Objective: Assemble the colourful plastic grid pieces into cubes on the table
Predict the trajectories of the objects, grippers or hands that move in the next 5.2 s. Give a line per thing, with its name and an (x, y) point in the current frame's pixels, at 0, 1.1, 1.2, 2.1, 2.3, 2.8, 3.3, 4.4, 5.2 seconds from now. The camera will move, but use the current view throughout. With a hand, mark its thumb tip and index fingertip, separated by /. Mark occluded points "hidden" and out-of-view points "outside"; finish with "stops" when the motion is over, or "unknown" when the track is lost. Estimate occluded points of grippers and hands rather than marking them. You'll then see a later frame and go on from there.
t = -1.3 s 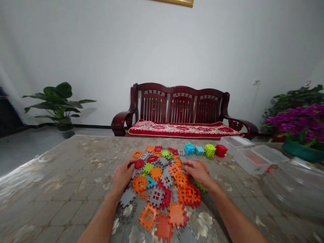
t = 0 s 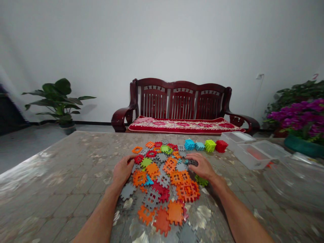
pile of colourful plastic grid pieces: (162, 177) (164, 172) (164, 172) (164, 180) (163, 177) (163, 175) (161, 171) (163, 169) (163, 167)
left hand: (133, 159)/(136, 157) (184, 202)/(185, 180) (183, 197)/(185, 180) (168, 166)/(172, 154) (155, 161)/(160, 149) (149, 230)/(155, 188) (157, 213)/(160, 187) (165, 196)/(165, 178) (170, 208)/(173, 193)
right hand: (190, 166)/(185, 159) (190, 196)/(185, 180) (189, 195)/(186, 182) (173, 167)/(172, 153) (169, 163)/(166, 147) (175, 207)/(171, 176) (163, 192)/(160, 175) (178, 196)/(172, 170) (186, 237)/(174, 190)

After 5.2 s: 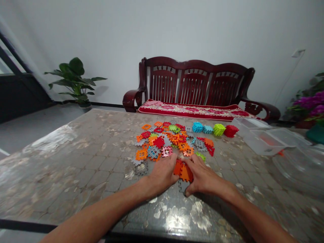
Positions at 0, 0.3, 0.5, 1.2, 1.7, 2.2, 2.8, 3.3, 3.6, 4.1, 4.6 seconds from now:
pile of colourful plastic grid pieces: (171, 144) (171, 144) (171, 144) (168, 143) (166, 141) (163, 141) (165, 140) (162, 142) stops
left hand: (175, 175)/(178, 165) (180, 184)/(186, 160) (177, 185)/(186, 156) (175, 179)/(177, 152) (166, 164)/(167, 148) (175, 172)/(181, 154) (169, 146)/(172, 137) (136, 131)/(138, 129) (138, 130)/(141, 130) stops
right hand: (187, 197)/(180, 163) (185, 186)/(181, 163) (183, 174)/(179, 161) (178, 146)/(179, 133) (168, 146)/(169, 136) (201, 138)/(201, 134) (196, 137)/(193, 134) (197, 138)/(193, 136) (200, 137)/(196, 135) (196, 138)/(194, 134) (167, 138)/(168, 127)

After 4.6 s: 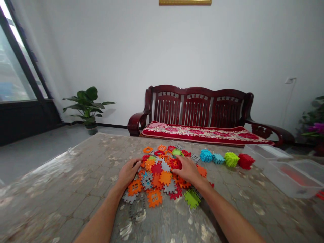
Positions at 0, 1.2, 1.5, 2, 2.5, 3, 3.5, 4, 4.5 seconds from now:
red grid piece with round hole: (176, 164) (231, 178) (230, 177) (235, 178) (237, 178) (240, 178) (248, 156) stops
left hand: (140, 161)/(143, 161) (140, 162)/(141, 161) (141, 162)/(141, 161) (141, 162)/(141, 161) (140, 159)/(139, 154) (146, 158)/(148, 154) stops
right hand: (173, 169)/(175, 155) (229, 182)/(230, 171) (229, 180)/(233, 171) (235, 182)/(236, 172) (238, 182)/(238, 173) (240, 181)/(242, 170) (251, 157)/(260, 150) (248, 156)/(255, 150) (221, 161)/(218, 157)

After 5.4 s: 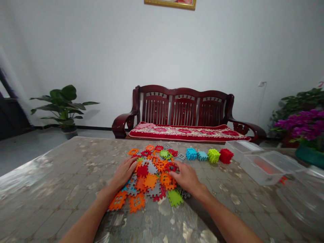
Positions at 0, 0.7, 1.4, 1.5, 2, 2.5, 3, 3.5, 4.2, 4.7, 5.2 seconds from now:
pile of colourful plastic grid pieces: (152, 175) (161, 178) (159, 178) (159, 178) (161, 178) (166, 179) (165, 176) (164, 175) (166, 182) stops
red open grid piece: (172, 167) (235, 153) (226, 151) stops
left hand: (135, 162)/(138, 158) (145, 169)/(138, 161) (131, 166)/(132, 161) (132, 169)/(134, 163) (141, 170)/(134, 165) (152, 160)/(145, 153) (134, 148)/(132, 145) (142, 153)/(145, 152) (158, 148)/(159, 146) (164, 146)/(161, 151) (176, 155)/(175, 152)
right hand: (172, 172)/(172, 163) (232, 155)/(238, 152) (223, 152)/(222, 149) (217, 157)/(213, 153) (188, 174)/(186, 166) (188, 176)/(186, 167) outside (182, 191)/(178, 190) (193, 170)/(189, 167) stops

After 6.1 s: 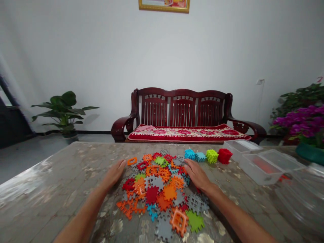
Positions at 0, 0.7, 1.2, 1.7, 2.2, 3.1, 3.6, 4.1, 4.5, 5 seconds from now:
red open grid piece: hidden (167, 158) (165, 158) (163, 158) (192, 162) (210, 171) (227, 149) stops
right hand: (185, 166)/(182, 161) (175, 159)/(171, 154) (169, 162)/(165, 155) (166, 159)/(164, 157) (196, 165)/(192, 158) (212, 174)/(213, 164) (228, 151)/(235, 145) (226, 151)/(233, 145) (224, 160)/(233, 154) (217, 157)/(232, 153)

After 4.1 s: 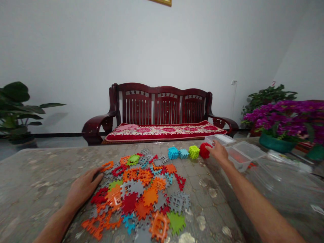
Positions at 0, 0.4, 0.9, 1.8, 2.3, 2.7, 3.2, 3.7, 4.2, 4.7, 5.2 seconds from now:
small red grid piece: hidden hidden hidden hidden hidden hidden hidden hidden (166, 167) (167, 169) (169, 172)
right hand: (207, 146)/(212, 140) (205, 155)/(213, 148) (199, 153)/(212, 148) (200, 149)/(211, 145) (199, 152)/(211, 145) (203, 156)/(213, 149) (207, 161)/(213, 153) (179, 167)/(176, 163) (164, 173)/(162, 167) (171, 167)/(168, 167) (171, 163)/(171, 162)

